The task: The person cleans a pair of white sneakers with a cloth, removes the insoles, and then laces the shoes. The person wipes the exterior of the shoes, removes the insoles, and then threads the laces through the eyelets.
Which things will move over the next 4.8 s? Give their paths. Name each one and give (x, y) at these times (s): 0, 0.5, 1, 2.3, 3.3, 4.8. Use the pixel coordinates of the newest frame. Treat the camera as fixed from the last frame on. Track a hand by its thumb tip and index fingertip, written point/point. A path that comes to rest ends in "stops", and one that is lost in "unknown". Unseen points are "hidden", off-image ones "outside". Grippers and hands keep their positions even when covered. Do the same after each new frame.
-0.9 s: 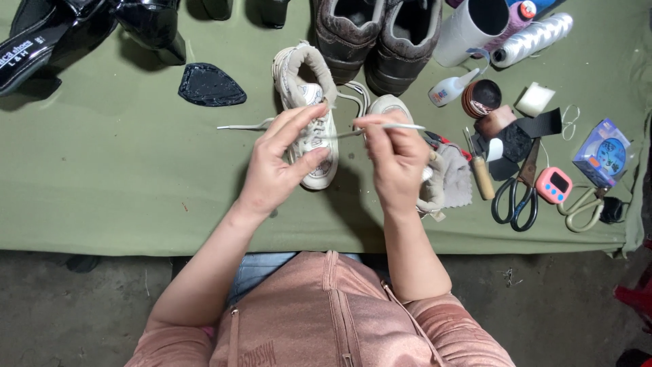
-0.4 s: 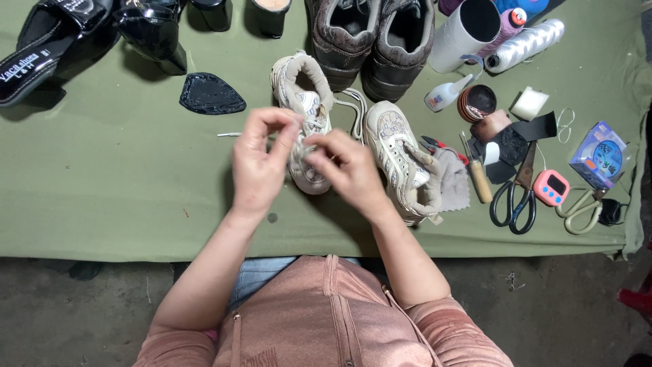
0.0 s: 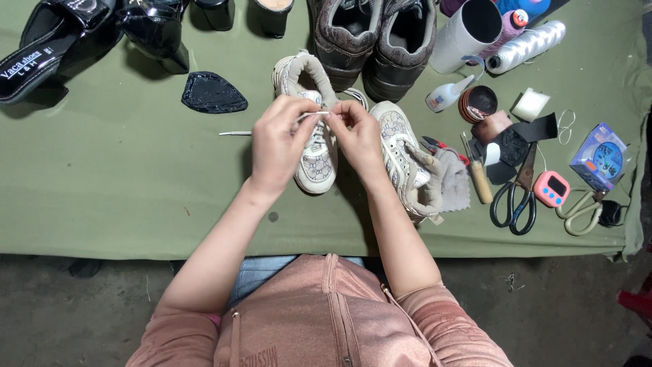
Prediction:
white patterned sneaker with lace: (308, 124) (308, 127) (307, 126) (304, 134) (310, 132) (328, 132)
white shoelace: (317, 127) (320, 129) (321, 128) (307, 134) (310, 133) (331, 129)
left hand: (314, 114)/(317, 108) (317, 117)/(316, 118) (320, 117)/(318, 112) (264, 119)/(262, 128) (297, 123)/(291, 106) (312, 119)/(305, 99)
right hand: (326, 115)/(331, 113) (335, 115)/(329, 119) (333, 115)/(327, 113) (447, 89)/(440, 88) (319, 112)/(310, 104) (372, 124)/(380, 94)

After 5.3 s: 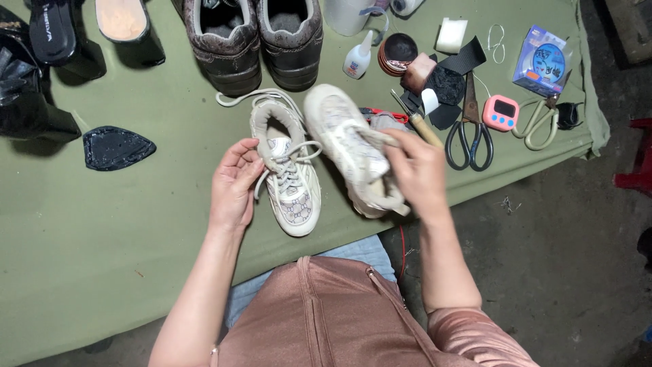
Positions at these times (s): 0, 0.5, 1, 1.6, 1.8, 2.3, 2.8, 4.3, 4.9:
white patterned sneaker with lace: (286, 166) (310, 161) (312, 157) (308, 149) (307, 151) (308, 153) (317, 152) (292, 157) (294, 159)
white patterned sneaker without lace: (354, 151) (392, 148) stops
white shoelace: (285, 163) (311, 157) (297, 161) (292, 152) (293, 155) (312, 151) (322, 142) (295, 150) (300, 159)
left hand: (262, 159)/(253, 139) (291, 150)/(285, 137) (285, 150)/(274, 129) (199, 155)/(186, 141) (231, 162)/(223, 137) (289, 155)/(284, 135) (300, 153)/(318, 144) (288, 137)/(291, 133) (298, 146)/(295, 148)
right hand: (387, 142)/(380, 130) (407, 160)/(411, 129) (299, 165)/(301, 127) (300, 162)/(324, 110) (303, 166)/(310, 137) (338, 121)/(331, 122) (361, 108)/(353, 100) (305, 140)/(305, 125) (314, 142)/(314, 116)

